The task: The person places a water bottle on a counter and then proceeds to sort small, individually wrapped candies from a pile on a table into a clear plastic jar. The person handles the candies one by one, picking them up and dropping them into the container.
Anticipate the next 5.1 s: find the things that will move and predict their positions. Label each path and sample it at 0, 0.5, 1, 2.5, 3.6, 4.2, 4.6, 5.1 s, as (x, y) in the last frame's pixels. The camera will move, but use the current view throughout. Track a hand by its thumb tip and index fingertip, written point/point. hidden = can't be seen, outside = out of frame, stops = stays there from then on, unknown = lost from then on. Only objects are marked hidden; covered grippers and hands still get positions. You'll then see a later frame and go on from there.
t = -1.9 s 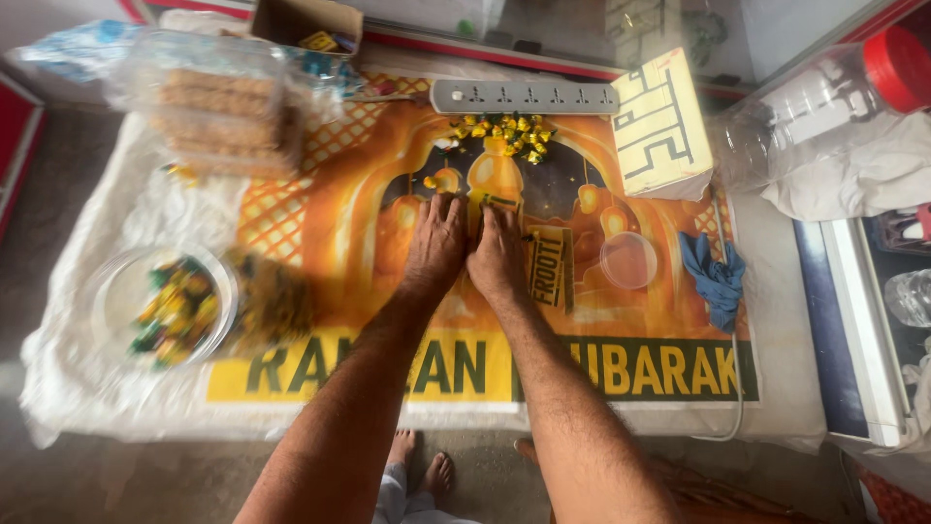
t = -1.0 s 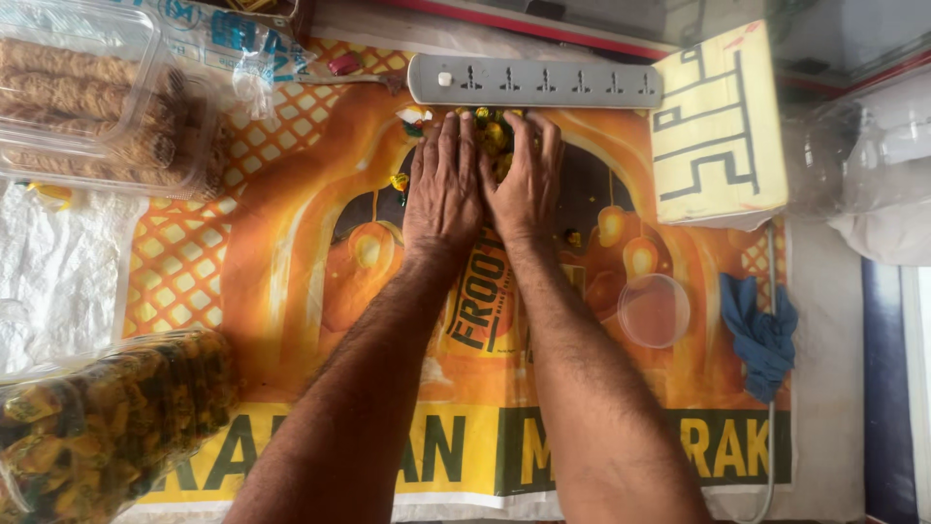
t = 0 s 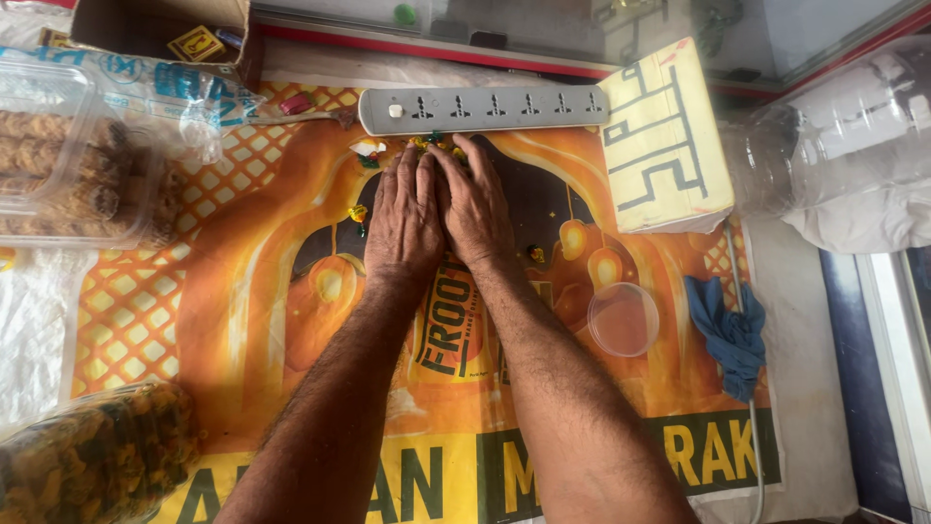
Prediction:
large handful of yellow-green wrapped candies: (433, 154) (434, 152) (433, 152) (434, 221) (372, 260) (336, 332) (232, 416) outside
left hand: (436, 196)/(423, 151) (435, 193)/(421, 144) (433, 196)/(422, 146) (433, 217)/(435, 189) (361, 222)/(398, 215) (333, 253)/(381, 248) (258, 287)/(316, 271) (64, 245)/(108, 254)
right hand: (444, 178)/(440, 147) (442, 183)/(442, 146) (439, 182)/(440, 147) (445, 228)/(445, 199) (390, 281)/(367, 247) (328, 370)/(318, 341) (218, 464)/(223, 443) outside

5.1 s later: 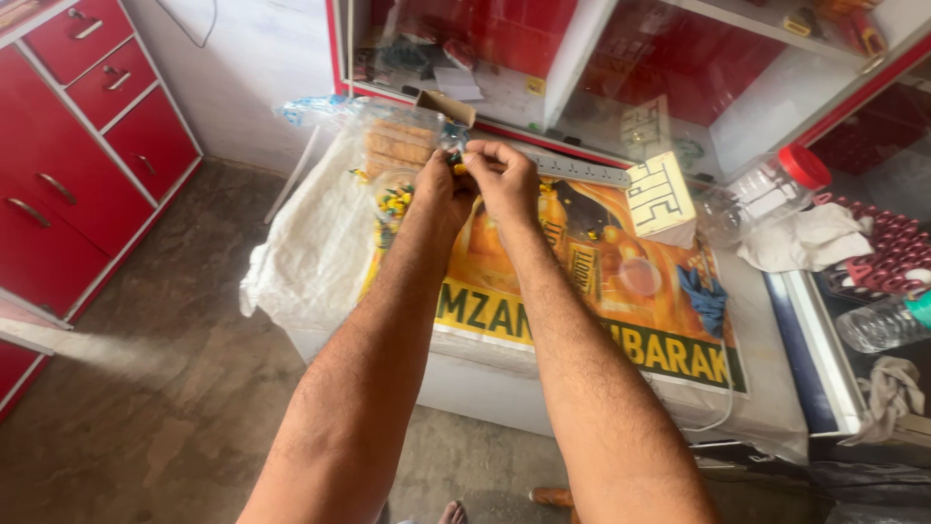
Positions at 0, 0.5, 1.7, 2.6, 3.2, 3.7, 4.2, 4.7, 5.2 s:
large handful of yellow-green wrapped candies: (455, 166) (456, 156) (381, 154) (389, 163) (388, 153) (385, 155) (379, 149) stops
left hand: (443, 145)/(458, 149) (449, 143)/(469, 144) (361, 135)/(376, 140) (374, 140)/(388, 146) (374, 137)/(387, 142) (368, 137)/(379, 137) (364, 130)/(372, 132) (360, 129)/(370, 131) (370, 131)/(377, 125)
right hand: (467, 155)/(468, 147) (454, 151)/(459, 145) (410, 158)/(407, 148) (388, 177)/(385, 152) (392, 172)/(398, 163) (400, 166)/(408, 159) (383, 170)/(395, 160) (399, 162)/(408, 154) (367, 153)/(374, 137)

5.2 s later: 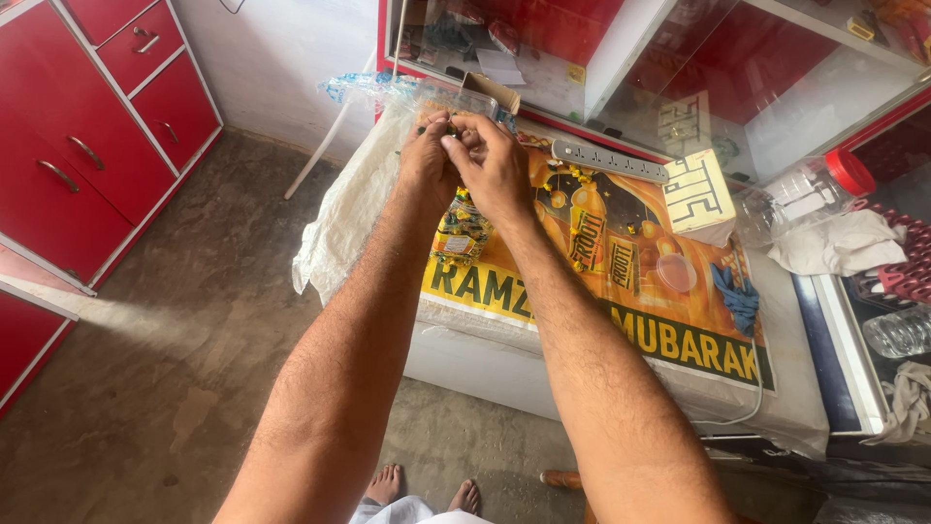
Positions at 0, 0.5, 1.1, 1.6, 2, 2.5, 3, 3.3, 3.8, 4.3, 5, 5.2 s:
large handful of yellow-green wrapped candies: (444, 137) (443, 143) (449, 151) (452, 157) (458, 164) (449, 158) (455, 167) (462, 171) (456, 168) (459, 167) hidden hidden
left hand: (438, 119)/(444, 114) (431, 122)/(433, 116) (460, 128)/(463, 133) (450, 125)/(459, 134) (466, 124)/(465, 145) (441, 108)/(453, 141) (447, 110)/(459, 155) (456, 111)/(473, 158) (454, 143)/(465, 142) (465, 132)/(473, 128) (476, 125)/(482, 124) (480, 117)/(491, 145)
right hand: (447, 143)/(454, 127) (475, 139)/(478, 137) (469, 145)/(470, 133) (488, 159)/(489, 155) (473, 150)/(468, 136) (492, 142)/(498, 141) (460, 153)/(460, 141) (471, 133)/(477, 140) (482, 169)/(492, 159) (472, 157)/(480, 144) (468, 148)/(472, 138) (470, 143)/(478, 134)

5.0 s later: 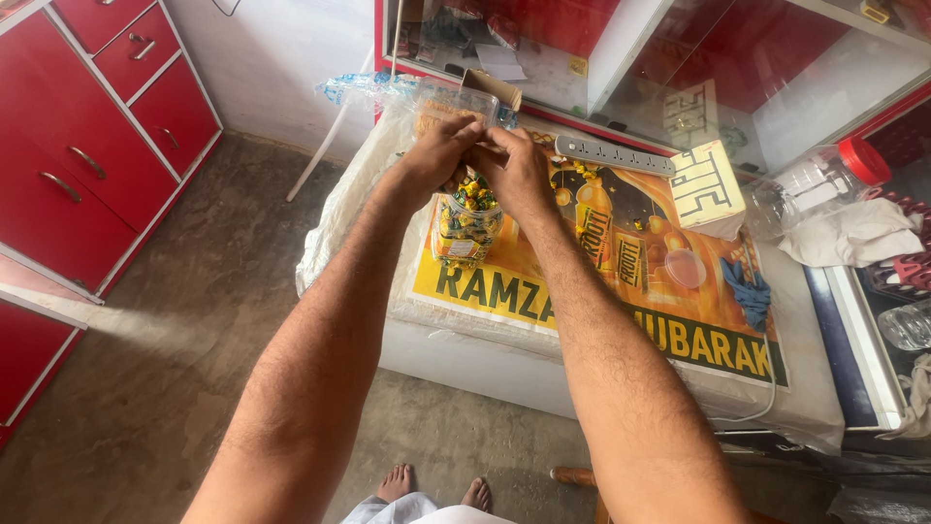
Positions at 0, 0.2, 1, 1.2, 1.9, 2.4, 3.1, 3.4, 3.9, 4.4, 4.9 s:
large handful of yellow-green wrapped candies: hidden hidden (451, 155) (446, 150) (439, 149) (461, 149) (461, 155) (490, 130) hidden hidden hidden
left hand: (476, 126)/(482, 124) (481, 118)/(493, 146) (432, 110)/(463, 111) (423, 110)/(450, 111) (429, 113)/(438, 110) (456, 122)/(477, 119) (463, 136)/(463, 141) (473, 117)/(481, 138) (467, 105)/(477, 114) (455, 108)/(467, 112) (458, 145)/(452, 137)
right hand: (469, 150)/(473, 140) (471, 146)/(479, 135) (457, 157)/(458, 137) (447, 173)/(447, 155) (469, 165)/(482, 146) (476, 148)/(480, 141) (472, 158)/(467, 138) (488, 137)/(492, 125) (465, 164)/(464, 146) (458, 192)/(488, 161) (438, 189)/(489, 138)

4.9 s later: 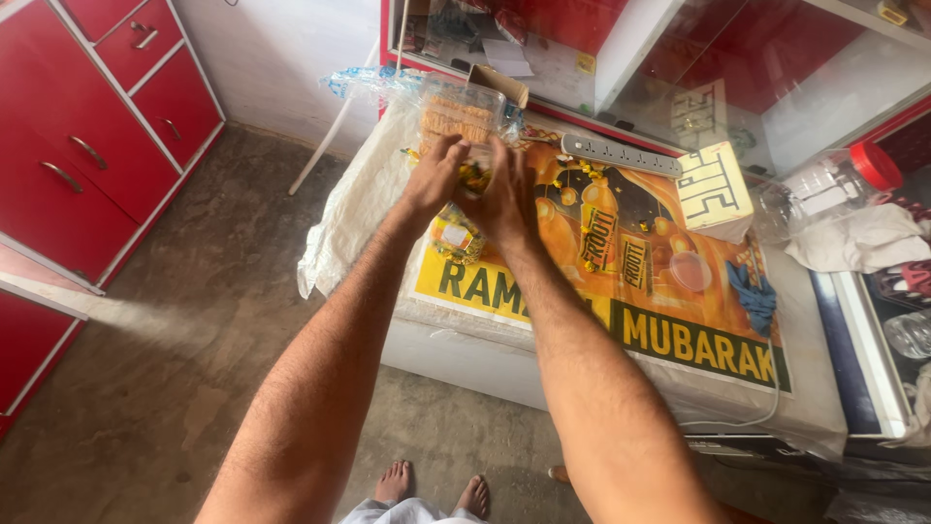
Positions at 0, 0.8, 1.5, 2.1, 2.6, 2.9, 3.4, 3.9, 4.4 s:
clear plastic candy jar: (464, 221) (458, 216) (458, 215) (458, 217) (457, 217) (458, 212) (466, 208) (450, 204) (450, 204)
left hand: (466, 143)/(459, 135) (465, 158)/(441, 142) (455, 175)/(439, 141) (465, 169)/(436, 139) (462, 154)/(437, 129) (464, 152)/(444, 128) (509, 146)/(489, 124) (573, 210)/(565, 195) (571, 241)/(561, 223)
right hand: (445, 187)/(498, 137) (459, 189)/(471, 143) (458, 190)/(481, 132) (478, 186)/(487, 129) (453, 200)/(481, 131) (460, 187)/(492, 135) (514, 191)/(528, 150) (590, 230)/(603, 199) (602, 253)/(614, 226)

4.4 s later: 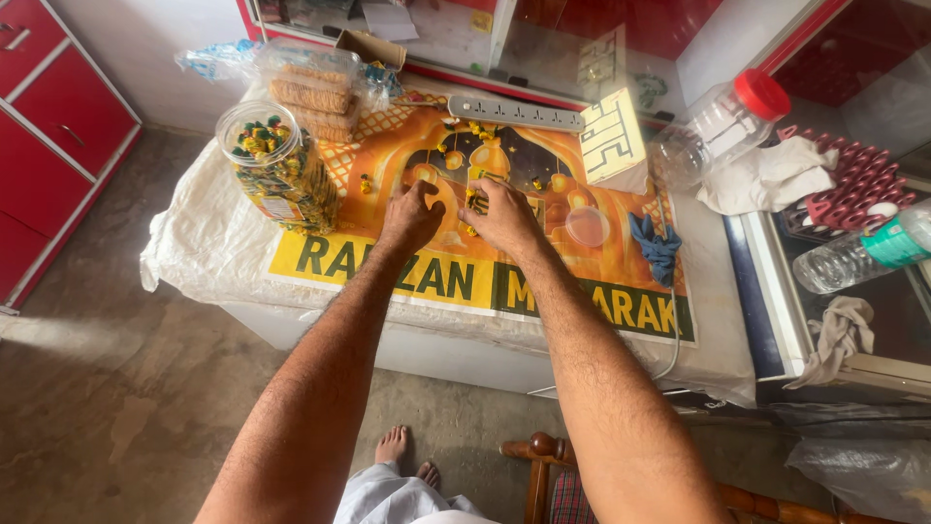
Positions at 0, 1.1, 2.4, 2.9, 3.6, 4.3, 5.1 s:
small handful of yellow-green wrapped candies: (474, 130) (474, 130) (452, 139) (469, 155) (475, 162) (490, 165) (481, 157)
left hand: (440, 206)/(431, 188) (452, 179)/(442, 144) (462, 161)/(449, 129) (467, 158)/(461, 132) (469, 162)/(468, 137) (488, 174)/(489, 152) (476, 166)/(474, 141)
right hand: (459, 213)/(474, 184) (459, 190)/(473, 158) (461, 148)/(456, 128) (468, 165)/(471, 147) (481, 167)/(489, 151) (494, 185)/(526, 166) (482, 178)/(482, 152)

